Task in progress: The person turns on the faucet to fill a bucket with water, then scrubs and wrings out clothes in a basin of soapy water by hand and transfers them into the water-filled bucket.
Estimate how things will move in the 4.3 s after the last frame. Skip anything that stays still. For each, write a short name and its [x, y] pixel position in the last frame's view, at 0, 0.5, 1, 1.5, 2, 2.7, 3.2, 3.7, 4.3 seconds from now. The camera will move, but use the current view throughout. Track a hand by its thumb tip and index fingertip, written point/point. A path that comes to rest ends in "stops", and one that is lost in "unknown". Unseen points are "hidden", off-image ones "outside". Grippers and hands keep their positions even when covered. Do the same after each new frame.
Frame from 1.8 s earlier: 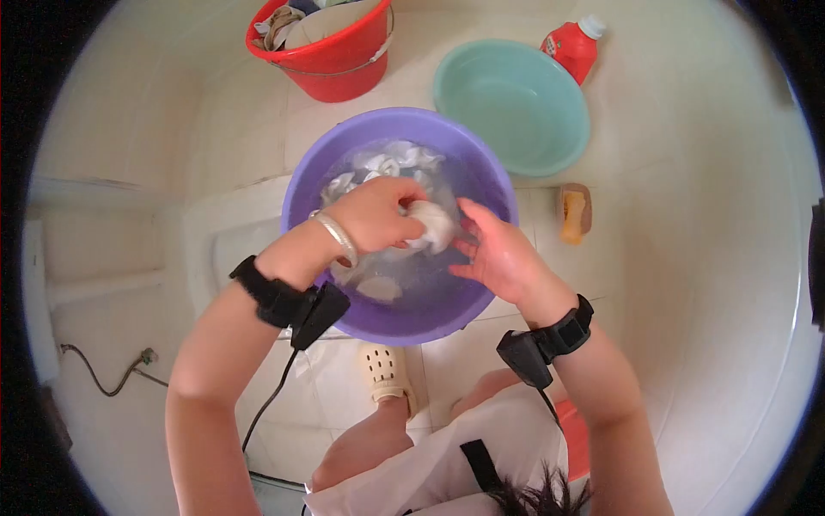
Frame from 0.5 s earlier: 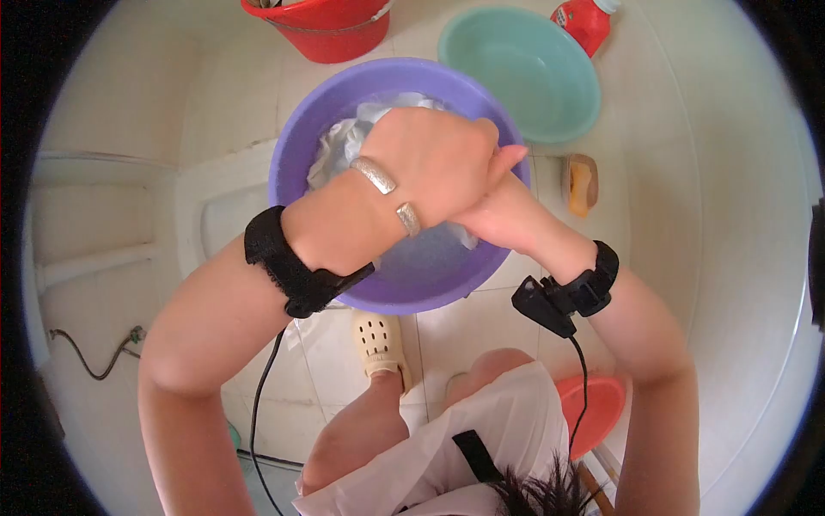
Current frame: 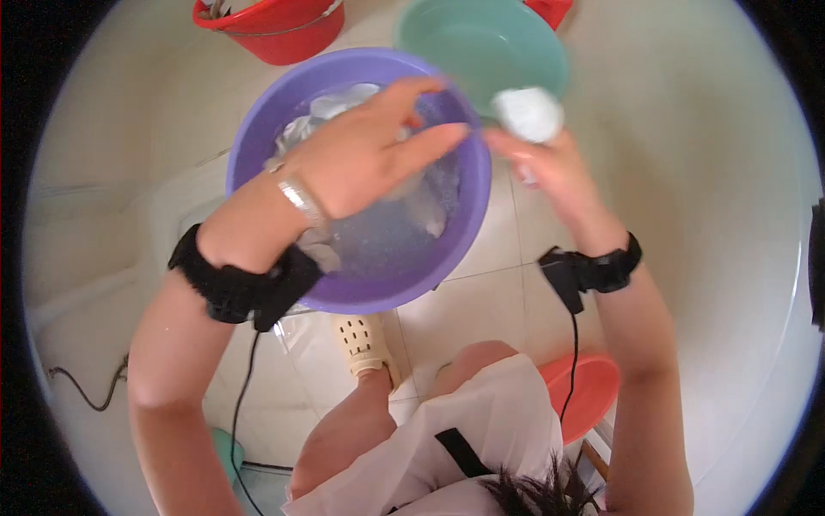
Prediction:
white sock: [528, 116] [559, 216] stops
white sock: hidden [397, 174] [435, 163] [375, 177] [396, 169] [388, 181] [389, 190] [427, 155] [581, 177]
white sock: hidden hidden hidden hidden hidden hidden hidden [312, 118] [341, 130]
left hand: [455, 133]/[447, 91] [359, 170]/[362, 134] [421, 197]/[425, 170] [381, 208]/[376, 209] [363, 155]/[353, 159] [358, 144]/[356, 159] [390, 141]/[394, 142] [300, 131]/[291, 129] [331, 143]/[332, 126]
right hand: [495, 140]/[497, 120] [593, 219]/[595, 212] [552, 168]/[537, 157] [502, 166]/[482, 159] [458, 134]/[449, 132] [414, 117]/[392, 127] [355, 210]/[344, 173] [383, 123]/[414, 177] [593, 144]/[576, 158]

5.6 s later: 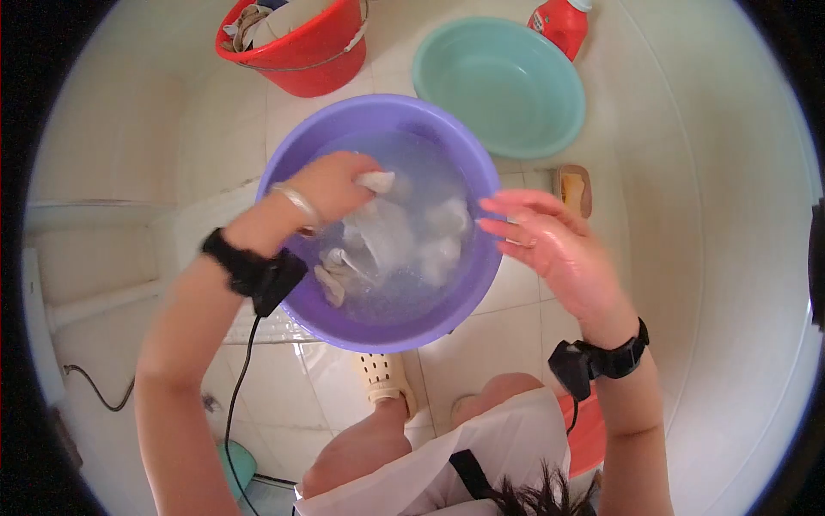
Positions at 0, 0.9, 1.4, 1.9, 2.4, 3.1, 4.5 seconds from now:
white sock: [379, 213] [383, 252] [389, 211] [415, 217] [412, 214] hidden hidden
white sock: [442, 239] [442, 239] [442, 239] hidden hidden hidden [428, 224]
left hand: [373, 190]/[381, 176] [356, 228]/[355, 217] [361, 181]/[376, 179] [381, 165]/[391, 196] [370, 176]/[370, 167] [369, 200]/[361, 193] [397, 220]/[394, 204]
right hand: [532, 205]/[510, 186] [411, 263]/[409, 242] [404, 202]/[404, 224] [405, 153]/[402, 152] [351, 240]/[354, 230] [326, 255]/[328, 230] [531, 178]/[516, 167]

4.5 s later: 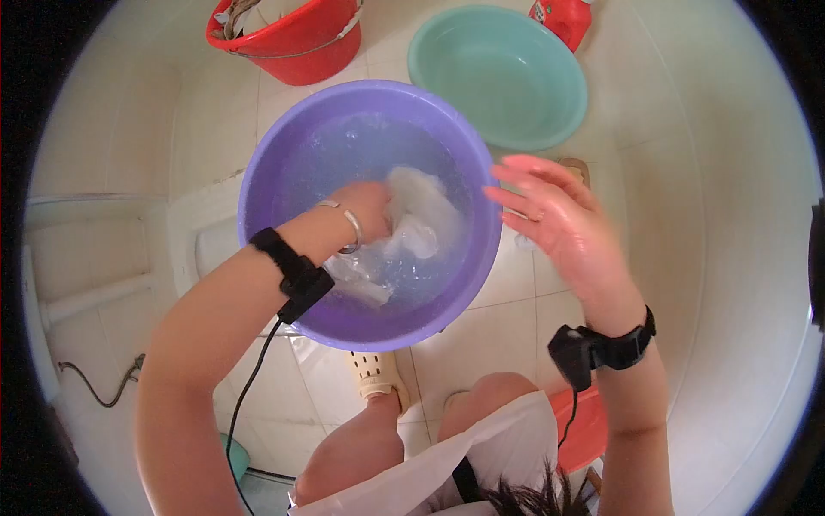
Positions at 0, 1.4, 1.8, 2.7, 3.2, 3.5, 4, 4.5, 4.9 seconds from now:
white sock: [418, 217] [389, 226] [401, 208] [376, 222] [410, 278] [429, 270] [582, 259] [566, 241] [566, 241]
white sock: hidden hidden hidden [308, 188] [308, 188] [308, 188] [315, 197] [351, 213] [364, 228]
left hand: [383, 212]/[380, 195] [361, 220]/[371, 213] [375, 189]/[395, 164] [360, 235]/[347, 183] [314, 271]/[318, 260] [308, 261]/[309, 249] [308, 227]/[320, 209] [367, 224]/[359, 225] [367, 219]/[351, 234]
right hand: [533, 174]/[515, 159] [412, 202]/[426, 189] [439, 162]/[392, 174] [342, 196]/[343, 181] [427, 196]/[414, 235] [448, 207]/[435, 228] [591, 252]/[598, 253] [427, 233]/[418, 232] [390, 199]/[373, 207]

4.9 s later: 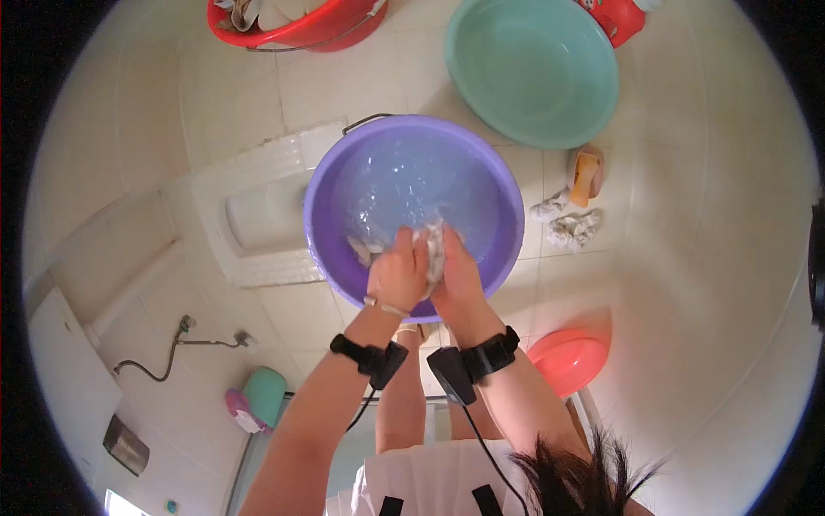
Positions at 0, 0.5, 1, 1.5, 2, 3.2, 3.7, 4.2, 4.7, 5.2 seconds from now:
white sock: [429, 249] [420, 246] [431, 223] [410, 277] hidden [581, 240] hidden hidden hidden hidden
white sock: [365, 250] hidden hidden hidden hidden [413, 240] [441, 272] [440, 262] [439, 255] [450, 254]
left hand: [428, 236]/[413, 241] [403, 209]/[396, 206] [419, 220]/[420, 207] [410, 256]/[416, 242] [437, 262]/[442, 256] [404, 244]/[398, 234] [434, 290]/[436, 275] [439, 270]/[432, 241] [397, 253]/[394, 233] [368, 278]/[375, 269]
right hand: [446, 224]/[428, 220] [443, 234]/[431, 229] [458, 207]/[455, 200] [407, 276]/[402, 239] [408, 265]/[411, 262] [545, 263]/[545, 246] [464, 241]/[449, 236] [439, 247]/[424, 244] [435, 236]/[442, 226] [439, 239]/[441, 227]

